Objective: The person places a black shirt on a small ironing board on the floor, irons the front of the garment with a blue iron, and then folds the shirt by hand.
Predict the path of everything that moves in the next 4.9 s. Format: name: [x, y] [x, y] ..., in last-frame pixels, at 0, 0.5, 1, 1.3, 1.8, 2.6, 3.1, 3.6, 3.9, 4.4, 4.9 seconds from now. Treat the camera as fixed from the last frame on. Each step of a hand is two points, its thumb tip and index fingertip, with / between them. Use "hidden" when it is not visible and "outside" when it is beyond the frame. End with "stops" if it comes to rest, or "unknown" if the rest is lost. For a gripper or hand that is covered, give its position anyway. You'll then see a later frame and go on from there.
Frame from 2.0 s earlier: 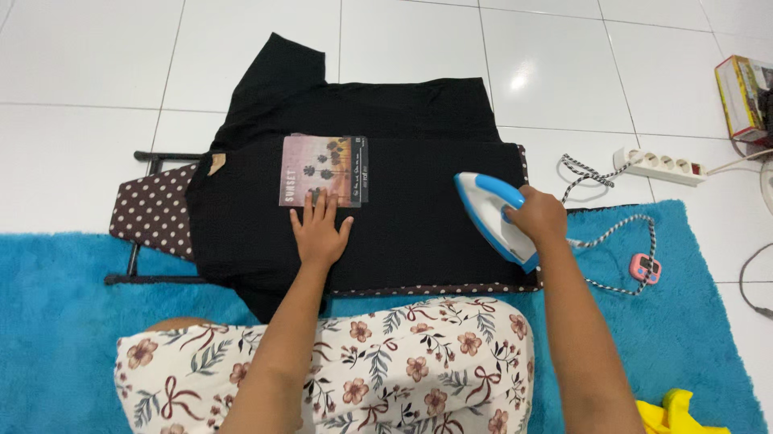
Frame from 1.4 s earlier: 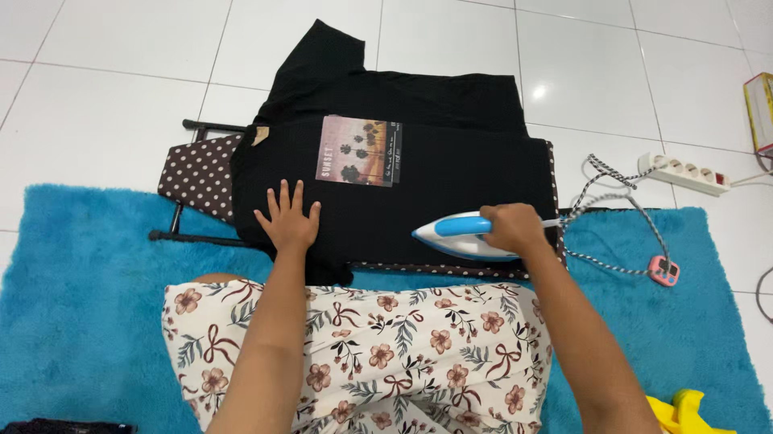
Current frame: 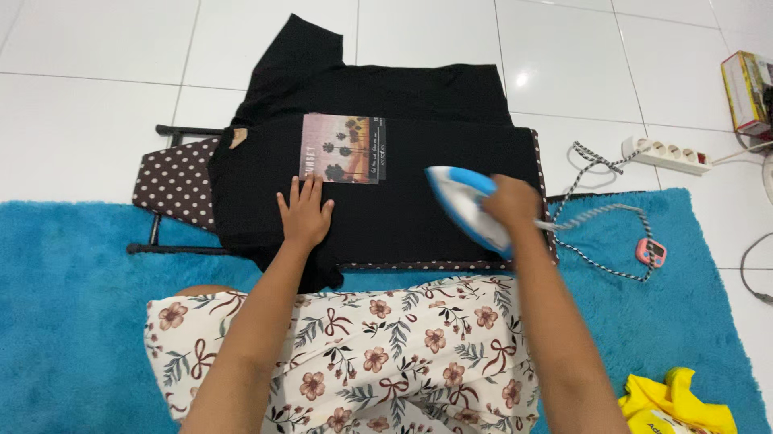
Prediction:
blue and white iron: [471, 210] [442, 184] [464, 176] [360, 151] [535, 159] [332, 133] [403, 146] [270, 144] [354, 161] [311, 168] [318, 177]
left hand: [333, 204]/[320, 176] [329, 193]/[315, 167] [328, 193]/[313, 168] [327, 194]/[312, 168] [326, 195]/[313, 170] [323, 194]/[309, 171] [285, 190]/[263, 172] [256, 225]/[224, 197] [250, 217]/[223, 195] [220, 197]/[211, 199] [221, 197]/[219, 199]
right hand: [485, 204]/[492, 187] [446, 167]/[460, 155] [467, 154]/[482, 148] [352, 132]/[367, 124] [543, 131]/[556, 136] [321, 112]/[334, 102] [397, 118]/[413, 115] [249, 121]/[266, 111] [341, 136]/[359, 127] [306, 144]/[310, 129] [311, 154]/[316, 141]

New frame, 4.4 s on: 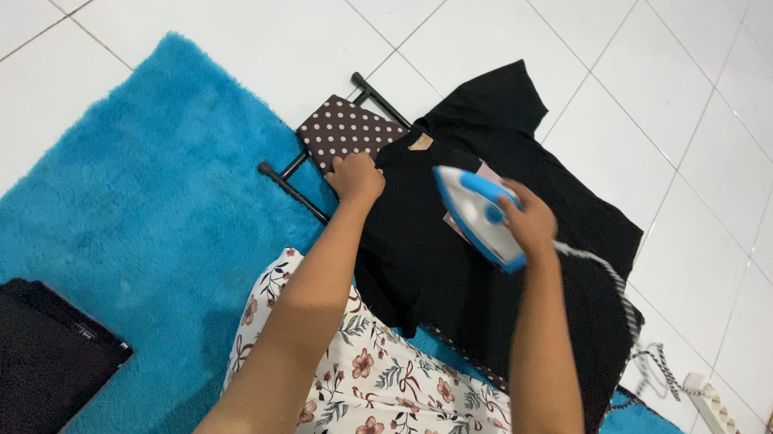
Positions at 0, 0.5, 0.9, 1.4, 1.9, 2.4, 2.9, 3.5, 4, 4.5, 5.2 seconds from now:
blue and white iron: [481, 217] [483, 232] [495, 251] [428, 202] [495, 278] [408, 224] [473, 290] [436, 274] [489, 283] [560, 328] outside
left hand: [380, 172]/[369, 165] [378, 170]/[372, 169] [369, 162]/[367, 165] [368, 161]/[365, 159] [373, 162]/[362, 159] [357, 137]/[357, 147] [356, 125]/[356, 133] [367, 144]/[363, 139] [437, 229]/[434, 195] [434, 265]/[441, 229] [565, 404]/[576, 369]
right hand: [501, 200]/[506, 185] [500, 213]/[506, 201] [512, 234]/[518, 221] [440, 178]/[444, 162] [514, 263]/[522, 251] [420, 202]/[425, 185] [492, 278]/[498, 263] [450, 256]/[455, 240] [508, 266]/[517, 252] [578, 310]/[587, 301] outside

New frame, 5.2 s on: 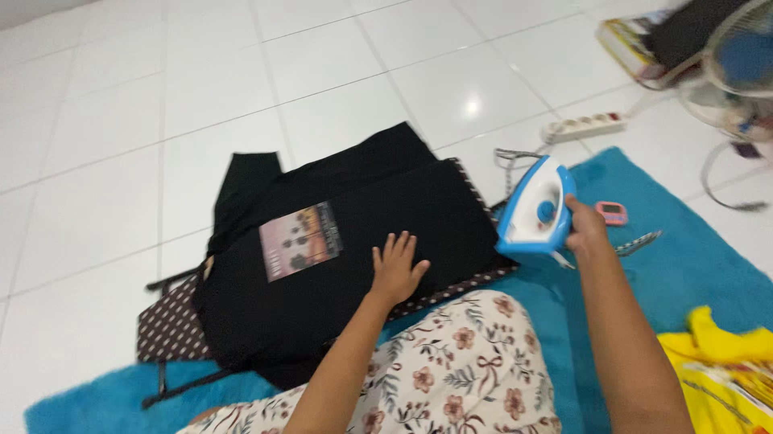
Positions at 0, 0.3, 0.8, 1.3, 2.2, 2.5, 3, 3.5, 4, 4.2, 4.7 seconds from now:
blue and white iron: [536, 211] [604, 202] [690, 246] [662, 255] [650, 270] stops
black T-shirt with sunset print: [344, 241] [344, 241] [344, 241] [344, 241] [351, 238] [350, 235] [341, 214] [357, 271] [359, 288] [359, 292] [367, 299]
left hand: [426, 263]/[411, 236] [577, 297]/[558, 252] [598, 315]/[586, 298] [597, 323]/[586, 286] [296, 289]/[270, 278] [256, 324]/[212, 341] [171, 288]/[177, 284] [186, 380]/[194, 379] [193, 429]/[193, 422] outside [213, 357]/[195, 358]
right hand: [567, 192]/[557, 195] [661, 187]/[648, 182] [637, 265]/[642, 245] [614, 281]/[619, 265] [477, 241]/[489, 223] [472, 245]/[491, 225] [500, 180]/[500, 177] [538, 259]/[527, 250] [550, 285]/[542, 278] [544, 296]/[547, 302] outside

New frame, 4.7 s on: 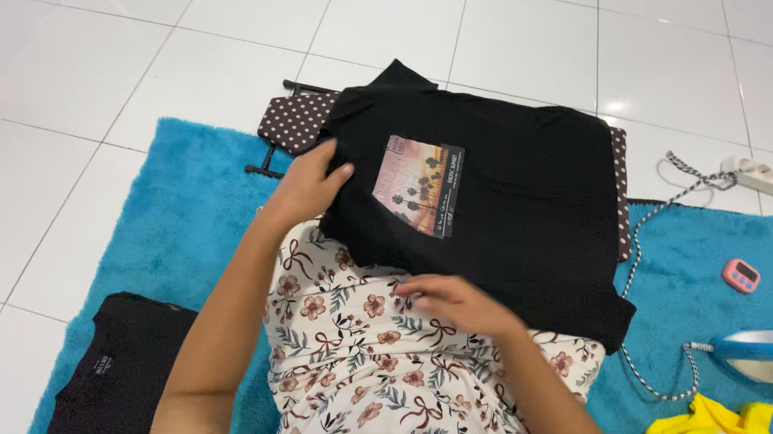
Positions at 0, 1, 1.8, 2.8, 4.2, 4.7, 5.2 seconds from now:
black T-shirt with sunset print: [471, 205] [457, 196] [453, 177] [447, 151] [447, 166] stops
left hand: [350, 167]/[333, 160] [317, 166]/[297, 159] [328, 76]/[318, 81] [341, 47]/[336, 52] [491, 200]/[508, 184] [523, 199]/[543, 188] [530, 208]/[547, 204]
right hand: [416, 301]/[400, 293] [429, 244]/[418, 248] [533, 141]/[548, 122] [589, 76]/[597, 82] [541, 168]/[562, 142] [593, 175]/[609, 156] [610, 203]/[643, 219]

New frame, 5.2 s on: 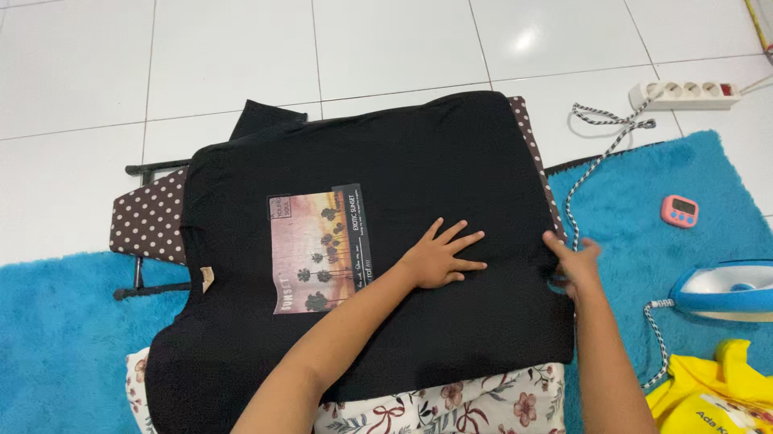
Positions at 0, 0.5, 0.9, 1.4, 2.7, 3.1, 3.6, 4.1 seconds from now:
black T-shirt with sunset print: [368, 251] [368, 251] [362, 257] [362, 257] [362, 257] [364, 246] [355, 237] [352, 233]
left hand: [467, 281]/[484, 268] [465, 277]/[485, 258] [369, 220]/[347, 189] [340, 217]/[323, 188] [330, 192]/[321, 171] [376, 165]/[370, 143] [330, 115]/[326, 118] [339, 109]/[337, 105]
right hand: [548, 236]/[586, 237] [542, 208]/[564, 186] [481, 189]/[493, 160] [355, 206]/[368, 165] [478, 180]/[487, 157] [461, 141]/[464, 122] [470, 92]/[479, 92] [474, 83]/[498, 63]

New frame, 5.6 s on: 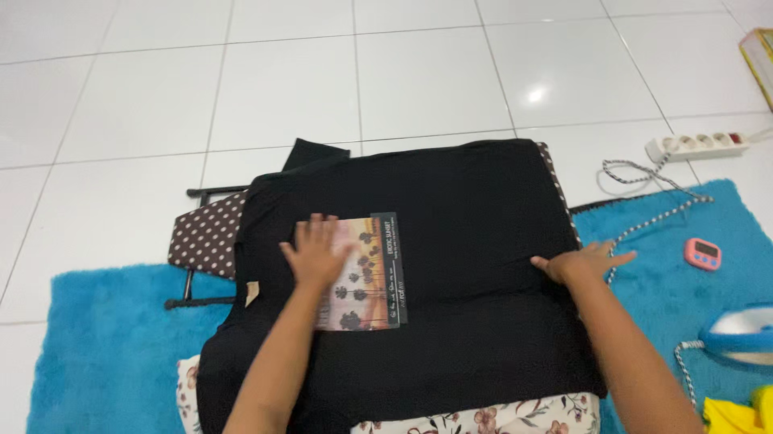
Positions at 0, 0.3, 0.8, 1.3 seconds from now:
black T-shirt with sunset print: [401, 280] [401, 280] [395, 275] [401, 258]
left hand: [353, 243]/[331, 215] [275, 234]/[258, 224] [216, 201]/[213, 204] [220, 179]/[214, 180]
right hand: [527, 262]/[560, 239] [397, 242]/[411, 210] [268, 259]/[271, 229] [230, 293]/[223, 263]

